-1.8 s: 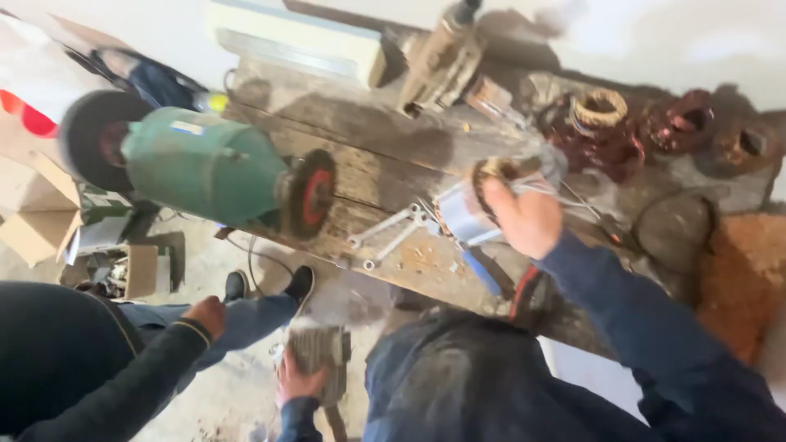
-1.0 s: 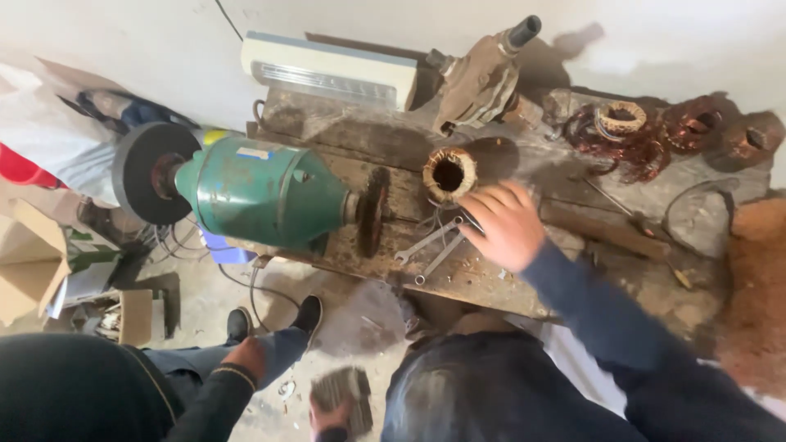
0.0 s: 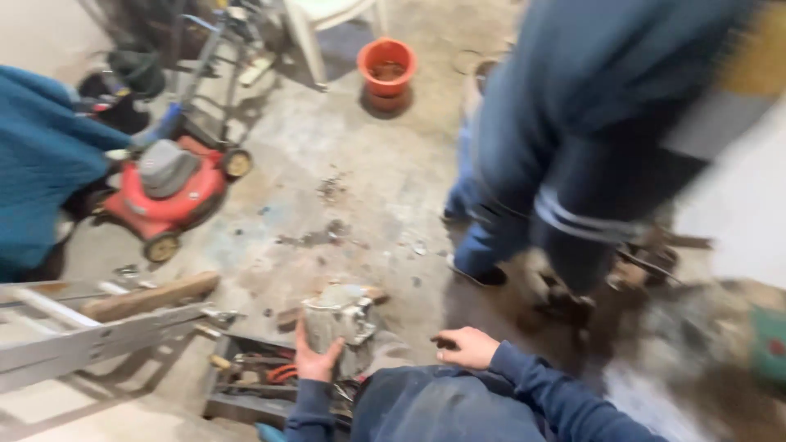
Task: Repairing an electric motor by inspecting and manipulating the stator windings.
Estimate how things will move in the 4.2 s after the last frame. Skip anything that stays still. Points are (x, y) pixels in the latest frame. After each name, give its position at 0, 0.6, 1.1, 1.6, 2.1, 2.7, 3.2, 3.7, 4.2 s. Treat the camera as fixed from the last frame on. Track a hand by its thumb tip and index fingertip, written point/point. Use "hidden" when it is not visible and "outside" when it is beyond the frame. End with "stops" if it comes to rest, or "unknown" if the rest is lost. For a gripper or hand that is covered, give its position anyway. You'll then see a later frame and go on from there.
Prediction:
ribbed metal motor housing: (339, 331) (313, 207) (339, 80) (460, 22) (527, 62) (587, 33) outside (666, 11) (728, 31)
white woven sack: (672, 82) (672, 82) (672, 82) (672, 82) (672, 82) (672, 82) (717, 74) (696, 90) (690, 78)
left hand: (343, 342)/(301, 314) (284, 229)/(280, 217) unknown
right hand: (437, 357)/(431, 333) (328, 192)/(319, 203) (353, 64)/(351, 75) (459, 20)/(458, 26) (533, 51)/(520, 68) outside/(595, 20) outside outside (740, 29)/(723, 32)

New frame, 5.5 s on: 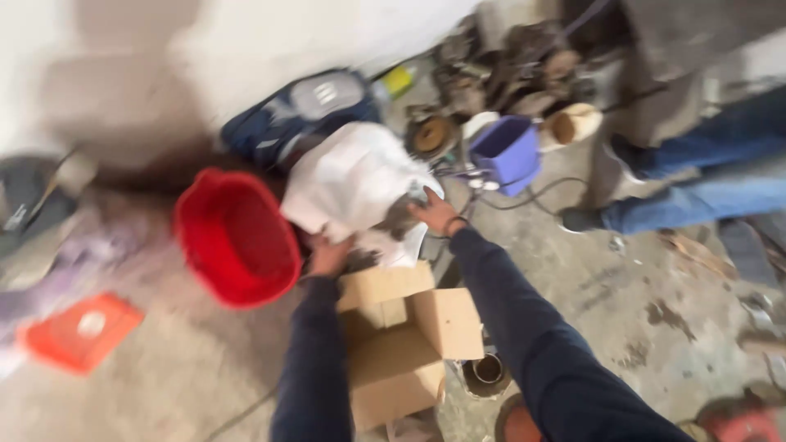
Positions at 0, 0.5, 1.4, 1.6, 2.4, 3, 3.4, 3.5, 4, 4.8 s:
ribbed metal motor housing: (403, 214) (438, 246) (479, 278) (471, 275) (499, 179) (358, 186) hidden hidden hidden hidden
white woven sack: (356, 190) (353, 186) (323, 224) (308, 242) (356, 200) (365, 180) (342, 209) (334, 204) (358, 160) (336, 175)
left hand: (354, 239)/(328, 224) (380, 253)/(353, 229) (358, 251)/(344, 237) (376, 267)/(363, 261) (334, 247)/(330, 266) (288, 228)/(283, 236) (224, 222)/(220, 241) (221, 217)/(221, 229) (239, 118)/(248, 158) (282, 181)/(246, 162)
right hand: (406, 213)/(422, 187) (381, 261)/(376, 248) (474, 293)/(474, 290) (450, 279)/(462, 283) (541, 230)/(542, 215) (354, 154)/(357, 148) (373, 236)/(378, 231) (387, 249)/(397, 238) (477, 157)/(482, 152) (411, 199)/(412, 189)

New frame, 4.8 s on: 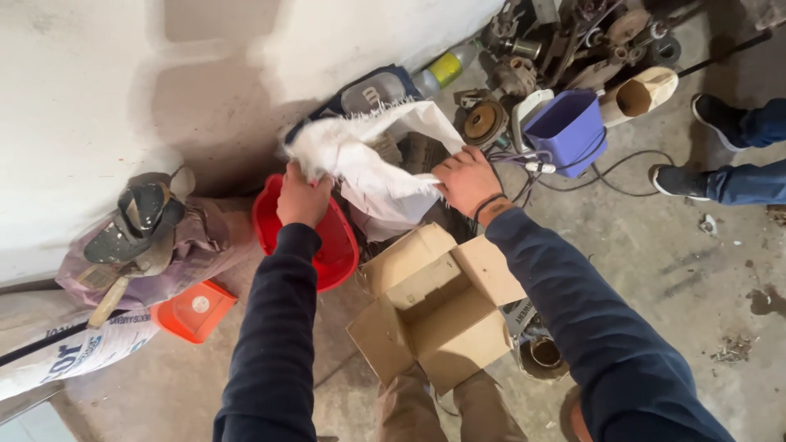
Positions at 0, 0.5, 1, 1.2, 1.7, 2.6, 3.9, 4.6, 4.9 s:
left hand: (327, 177)/(299, 163) (351, 309)/(342, 297) (444, 306)/(441, 282) (524, 326)/(520, 306) outside outside outside unknown
right hand: (437, 187)/(438, 177) (474, 240)/(472, 217) outside outside outside outside outside outside outside

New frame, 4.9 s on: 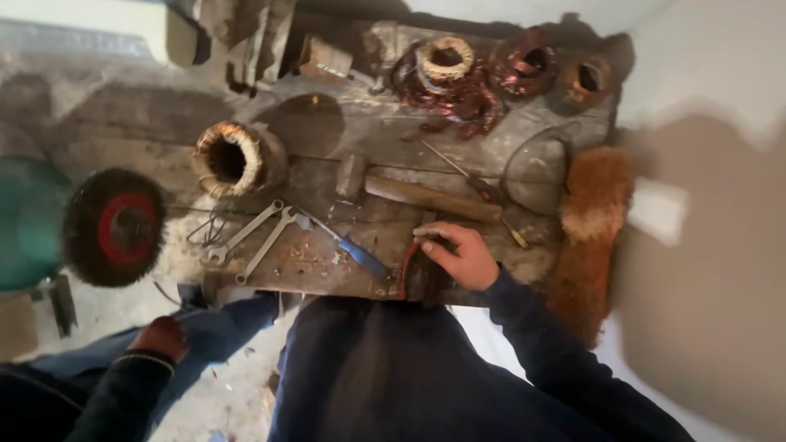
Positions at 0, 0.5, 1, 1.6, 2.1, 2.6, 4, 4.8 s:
copper-wound motor stator: (237, 160) (237, 160) (240, 173) (235, 158) (414, 238) (397, 229) (383, 257) (377, 285)
right hand: (426, 245)/(418, 232) (309, 294)/(304, 266) (250, 200)/(220, 145) (251, 200)/(244, 184) (403, 277)/(414, 251) (410, 267)/(405, 246) (368, 292)/(380, 273) (382, 289)/(374, 281)

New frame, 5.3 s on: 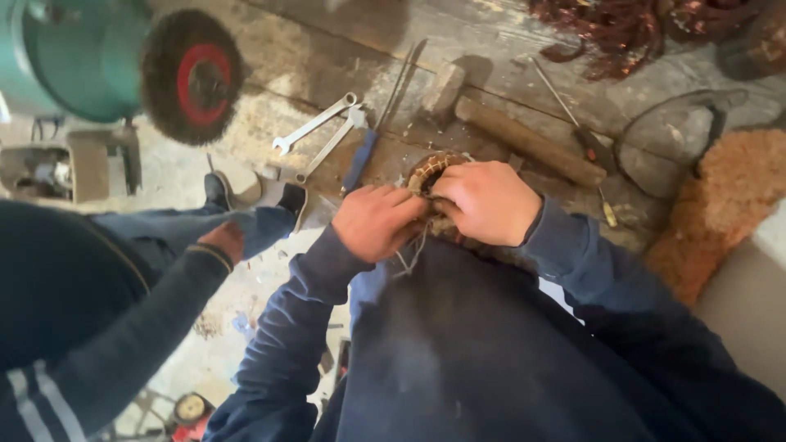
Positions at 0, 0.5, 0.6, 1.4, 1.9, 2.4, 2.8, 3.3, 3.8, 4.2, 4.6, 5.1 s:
left hand: (420, 229)/(419, 210) (420, 223)/(421, 208) (418, 226)/(419, 210) (423, 224)/(422, 207) (417, 256)/(411, 229) (401, 198)/(402, 184) (393, 213)/(392, 178) (405, 201)/(399, 178) (396, 193)/(390, 176) (400, 213)/(403, 197) (430, 214)/(433, 186) (395, 188)/(405, 165)
right hand: (442, 207)/(441, 199) (449, 162)/(462, 156) (427, 192)/(446, 182) (491, 263)/(489, 259) (420, 226)/(422, 200) (421, 194)/(425, 179) (436, 190)/(433, 168) (432, 195)/(433, 195) (434, 206)/(427, 192) (426, 218)/(419, 187) (459, 206)/(443, 198) (466, 216)/(469, 206)

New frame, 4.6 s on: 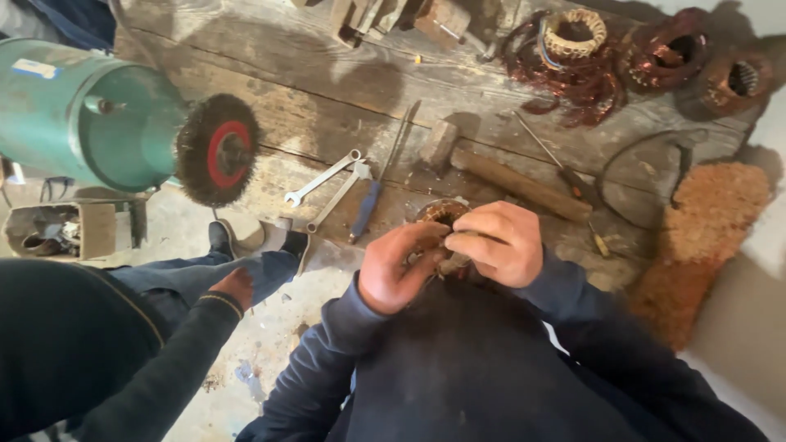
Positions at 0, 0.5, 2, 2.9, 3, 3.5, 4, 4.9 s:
left hand: (437, 255)/(438, 230) (403, 233)/(411, 213) (401, 277)/(412, 258) (434, 271)/(423, 253) (436, 274)/(425, 252) (429, 289)/(427, 261) (414, 262)/(411, 227) (383, 260)/(385, 237)
right hand: (463, 246)/(448, 240) (470, 255)/(472, 246) (493, 254)/(512, 249) (443, 269)/(449, 254) (445, 275)/(448, 258) (434, 282)/(435, 269) (449, 257)/(434, 234) (526, 232)/(516, 225)

